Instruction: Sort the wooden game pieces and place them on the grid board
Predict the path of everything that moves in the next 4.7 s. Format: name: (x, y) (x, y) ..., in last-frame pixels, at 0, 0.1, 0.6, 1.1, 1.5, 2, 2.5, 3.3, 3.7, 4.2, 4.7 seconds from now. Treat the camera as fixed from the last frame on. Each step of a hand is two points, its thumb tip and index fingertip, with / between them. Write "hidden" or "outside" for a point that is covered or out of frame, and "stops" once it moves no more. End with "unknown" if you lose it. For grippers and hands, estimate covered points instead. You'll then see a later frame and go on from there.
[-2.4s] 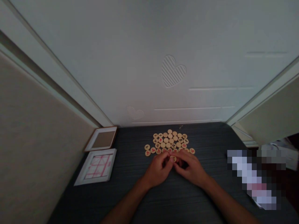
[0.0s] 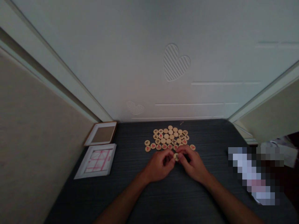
round wooden chess piece: (176, 157) (176, 156) (185, 147) (198, 144) (197, 145) (198, 144) (197, 144) (198, 147) stops
left hand: (175, 160)/(174, 163) (175, 159)/(174, 162) (175, 157)/(176, 158) (176, 156)/(176, 158) (176, 156)/(176, 158) (176, 157)/(177, 159) (177, 158)/(177, 160) (177, 158)/(177, 160) (176, 157)/(176, 158) (166, 137)/(167, 136) (168, 131)/(169, 128)
right hand: (179, 155)/(177, 153) (180, 155)/(177, 152) (186, 148)/(185, 145) (199, 143)/(198, 144) (198, 143)/(196, 144) (199, 143)/(194, 142) (200, 145)/(195, 141) (194, 150)/(192, 144) (195, 145)/(193, 140) (205, 135)/(202, 135) (205, 135)/(202, 135)

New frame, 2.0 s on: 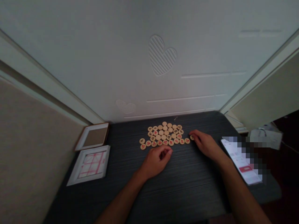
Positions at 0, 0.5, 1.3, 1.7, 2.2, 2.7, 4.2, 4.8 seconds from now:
round wooden chess piece: (160, 128) (160, 128) (160, 128) (160, 128) (160, 128) (160, 126) (168, 147) (169, 149)
left hand: (171, 152)/(172, 154) (172, 152)/(172, 154) (172, 152)/(172, 154) (171, 152)/(172, 153) (160, 133)/(160, 132) (162, 127)/(163, 125) (169, 148)/(171, 145) (172, 153)/(171, 147)
right hand: (193, 136)/(189, 135) (194, 138)/(189, 135) (189, 144)/(186, 138) (189, 139)/(188, 134) (198, 128)/(195, 128) (198, 128)/(195, 128) (177, 152)/(175, 146) (175, 155)/(170, 151)

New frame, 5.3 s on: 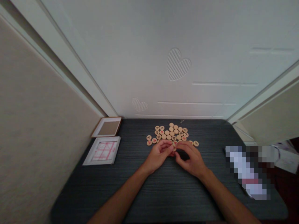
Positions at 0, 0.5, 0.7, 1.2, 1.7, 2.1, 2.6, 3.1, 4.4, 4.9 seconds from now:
round wooden chess piece: (174, 147) (174, 148) (175, 149) (175, 150) (174, 149) (174, 148) (176, 148) (177, 150) (174, 152) (143, 135)
left hand: (175, 148)/(172, 146) (175, 148)/(172, 147) (175, 148)/(173, 146) (176, 150)/(173, 148) (174, 147)/(175, 146) (174, 147)/(175, 146) (176, 150)/(173, 147) (177, 153)/(175, 150) (176, 152)/(174, 150) (146, 138)/(143, 133)
right hand: (178, 154)/(175, 148) (177, 153)/(174, 149) (177, 154)/(175, 148) (177, 155)/(175, 149) (177, 154)/(176, 149) (177, 154)/(177, 149) (178, 153)/(179, 149) (177, 153)/(178, 156) (180, 150)/(182, 158) (180, 150)/(181, 157)

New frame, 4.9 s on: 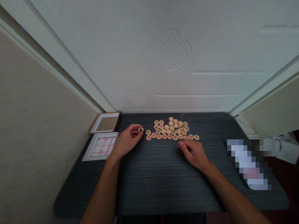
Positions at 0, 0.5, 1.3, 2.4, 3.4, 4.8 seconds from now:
left hand: (144, 133)/(142, 128) (144, 137)/(143, 135) (147, 136)/(144, 130) (162, 142)/(157, 131) (161, 141)/(157, 129) (172, 119)/(174, 120)
right hand: (180, 144)/(180, 151) (180, 144)/(181, 151) (196, 132)/(191, 134) (176, 144)/(182, 125) (184, 143)/(187, 125) (196, 127)/(193, 126)

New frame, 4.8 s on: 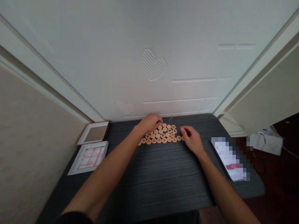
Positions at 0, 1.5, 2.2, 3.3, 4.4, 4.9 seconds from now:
round wooden chess piece: (160, 122) (160, 119) (162, 143) (161, 147) stops
left hand: (161, 123)/(162, 124) (161, 121)/(163, 119) (163, 144)/(164, 141) (165, 147)/(167, 146) (166, 149)/(167, 153) (163, 147)/(166, 154)
right hand: (182, 129)/(180, 129) (183, 129)/(181, 128) (167, 146)/(163, 142) (164, 151)/(161, 144) (167, 146)/(164, 146) (167, 148)/(163, 143)

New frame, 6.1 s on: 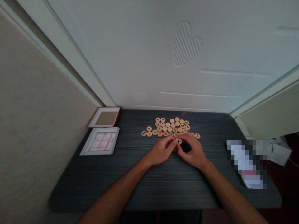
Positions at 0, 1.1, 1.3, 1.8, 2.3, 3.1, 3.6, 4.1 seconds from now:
round wooden chess piece: (179, 142) (179, 140) (179, 141) (178, 141) (206, 130) (202, 135) stops
left hand: (179, 142)/(179, 148) (180, 144)/(181, 147) (180, 144)/(180, 147) (181, 144)/(181, 147) (180, 145)/(180, 146) (180, 146)/(180, 147) (180, 146)/(180, 147) (180, 149)/(181, 150)
right hand: (178, 146)/(177, 139) (181, 142)/(178, 140) (181, 142)/(178, 139) (180, 143)/(177, 139) (208, 128)/(207, 128) (203, 133)/(203, 135) (205, 127)/(204, 129) (205, 127)/(204, 129)

